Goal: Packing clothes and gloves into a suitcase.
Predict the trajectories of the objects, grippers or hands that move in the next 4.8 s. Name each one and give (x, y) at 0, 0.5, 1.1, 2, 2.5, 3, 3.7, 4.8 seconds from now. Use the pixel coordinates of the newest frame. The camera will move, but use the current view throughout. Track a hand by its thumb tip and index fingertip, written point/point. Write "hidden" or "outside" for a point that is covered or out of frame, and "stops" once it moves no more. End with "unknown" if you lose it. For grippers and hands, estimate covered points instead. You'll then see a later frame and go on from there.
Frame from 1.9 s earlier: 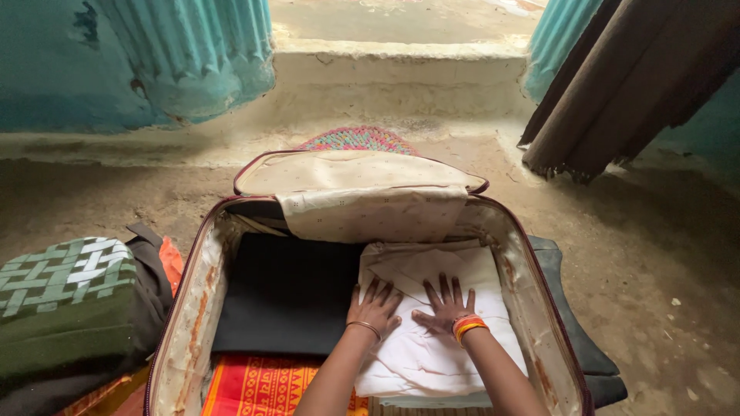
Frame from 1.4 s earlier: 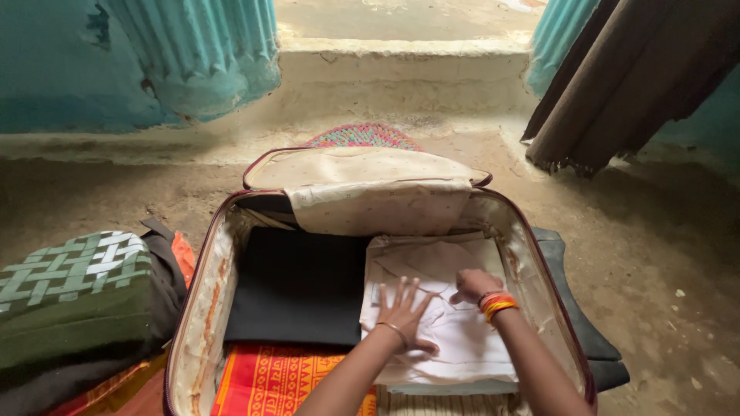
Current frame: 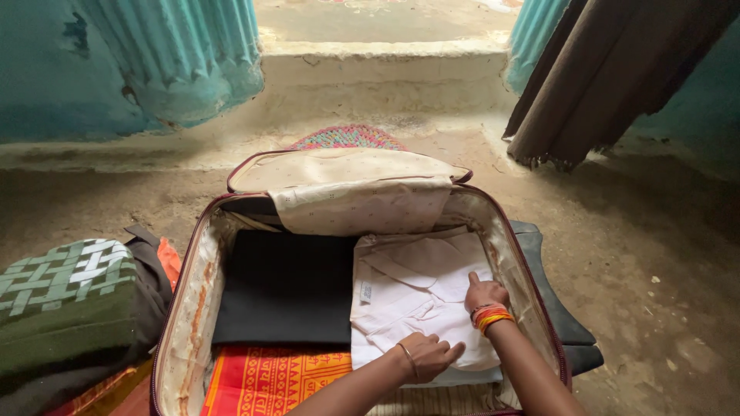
left hand: (442, 361)/(459, 345) (435, 393)/(475, 360) (449, 385)/(455, 359) (379, 279)/(362, 263) (363, 284)/(366, 262) (363, 282)/(368, 258) (377, 282)/(353, 250) (422, 333)/(407, 278)
right hand: (477, 287)/(477, 281) (474, 309)/(477, 310) (482, 342)/(485, 334) (471, 259)/(458, 237) (462, 256)/(456, 238) (467, 261)/(468, 257) (449, 260)/(461, 230) (430, 291)/(440, 264)

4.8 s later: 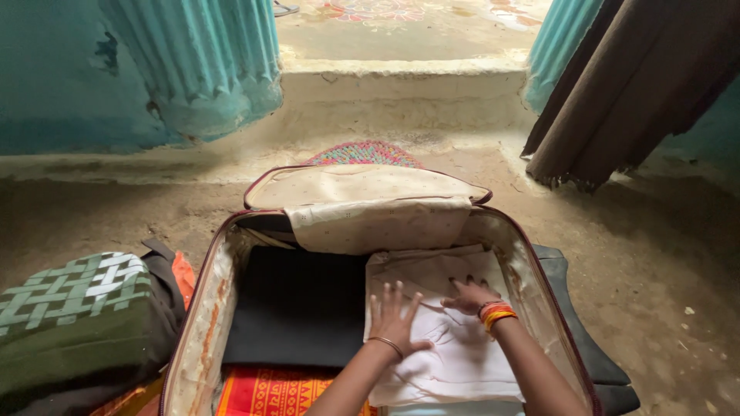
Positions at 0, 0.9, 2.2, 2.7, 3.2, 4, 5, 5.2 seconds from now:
green shirt with woven-pattern print: (74, 318) (74, 318) (71, 315) (86, 298) (96, 302) (256, 260) (304, 307) (304, 308)
left hand: (433, 349)/(418, 292) (426, 414)/(427, 331) (175, 276)/(173, 266) (70, 310)/(50, 308) (33, 328)/(36, 320) (216, 244)/(222, 234) (269, 305)/(255, 303) (265, 304)/(248, 281)
right hand: (441, 305)/(452, 278) (477, 404)/(458, 324) (172, 284)/(177, 266) (152, 304)/(165, 279) (164, 298)/(154, 270) (305, 272)/(299, 237) (348, 327)/(354, 315) (352, 324)/(358, 315)

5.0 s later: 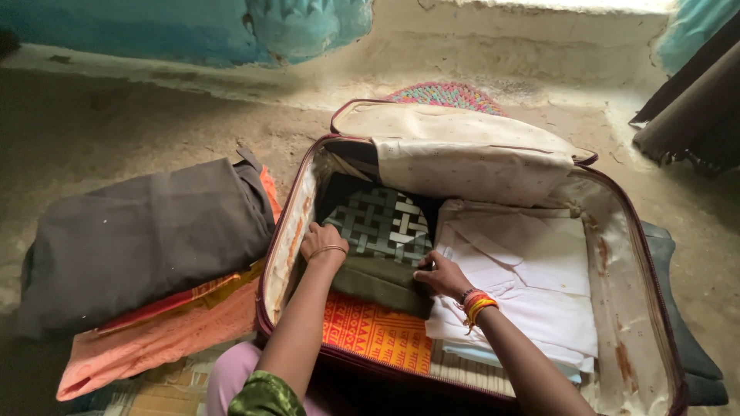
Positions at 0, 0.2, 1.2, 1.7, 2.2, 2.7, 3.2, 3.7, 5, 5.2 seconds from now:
green shirt with woven-pattern print: (376, 250) (375, 251) (371, 300) (369, 303) (365, 303) (364, 300) (369, 302) (369, 302) (365, 307) (364, 307)
left hand: (340, 241)/(326, 237) (336, 239)/(322, 215) (314, 280)/(313, 274) (310, 284)/(309, 278) (303, 284)/(305, 279) (321, 237)/(320, 237) (340, 250)/(338, 241) (334, 241)/(330, 239) (346, 310)/(338, 313) (345, 311)/(335, 314)
right hand: (415, 277)/(422, 267) (419, 274)/(426, 267) (429, 330)/(428, 322) (419, 335)/(421, 337) (415, 347)/(401, 339) (422, 283)/(427, 286) (416, 283)/(420, 258) (410, 295)/(416, 271) (402, 386)/(377, 330) (395, 378)/(381, 332)

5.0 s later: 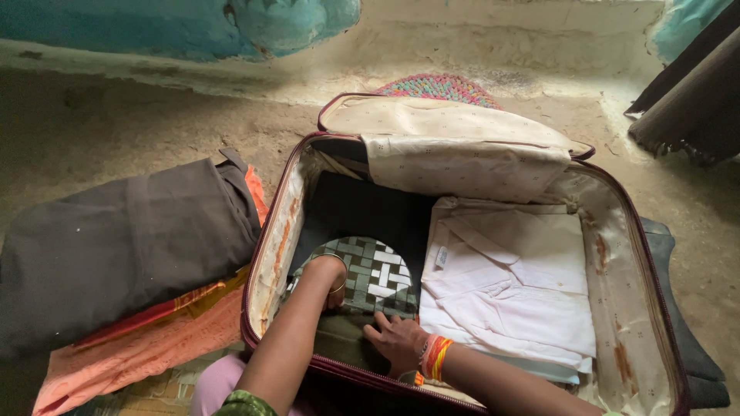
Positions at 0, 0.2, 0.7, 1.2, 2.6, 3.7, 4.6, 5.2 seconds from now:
left hand: (338, 307)/(329, 310) (337, 308)/(326, 311) (335, 309)/(324, 311) (339, 329)/(326, 332) (340, 319)/(335, 321) (362, 288)/(378, 248) (350, 251)/(353, 239) (358, 250)/(358, 241)
right hand: (394, 383)/(368, 327) (387, 375)/(373, 329) (388, 361)/(375, 342) (389, 333)/(376, 331) (366, 358)/(351, 345) (398, 368)/(377, 284) (395, 309)/(391, 265) (406, 296)/(399, 266)

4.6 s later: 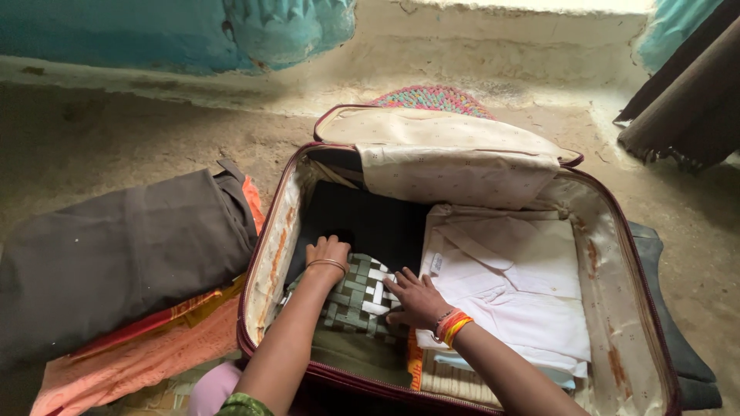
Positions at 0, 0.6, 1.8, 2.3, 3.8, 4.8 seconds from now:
green shirt with woven-pattern print: (349, 321) (296, 407) stops
folded dark gray trousers: (127, 257) (127, 257) (153, 251) (137, 256) (323, 225) (371, 277)
left hand: (342, 264)/(346, 251) (351, 263)/(350, 253) (102, 273)/(17, 284) (73, 274)/(23, 298) (259, 193)/(227, 178) (300, 259)/(286, 248)
right hand: (389, 322)/(384, 276) (399, 308)/(392, 277) (244, 237)/(283, 206) (220, 230)/(239, 229) (417, 215)/(420, 188) (449, 300)/(443, 277)

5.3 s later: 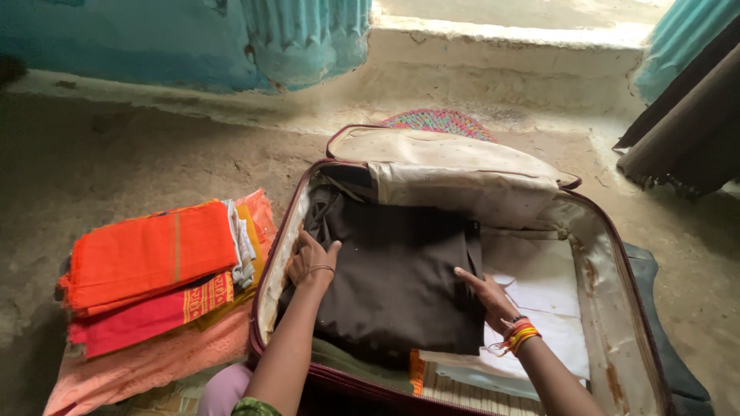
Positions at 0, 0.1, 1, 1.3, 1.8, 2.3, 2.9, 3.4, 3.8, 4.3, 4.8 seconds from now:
left hand: (336, 244)/(301, 236) (330, 241)/(299, 229) (317, 250)/(314, 229) (317, 249)/(307, 238) (320, 257)/(323, 220) (322, 256)/(331, 235) (325, 245)/(325, 229) (333, 247)/(333, 241) (363, 262)/(361, 259) (361, 255)/(362, 254) (338, 214)/(334, 214)
right hand: (459, 272)/(462, 278) (454, 276)/(459, 271) (466, 298)/(470, 290) (468, 256)/(490, 258) (470, 251)/(483, 232) (480, 257)/(480, 241) (454, 262)/(466, 242) (463, 270)/(462, 253) stops

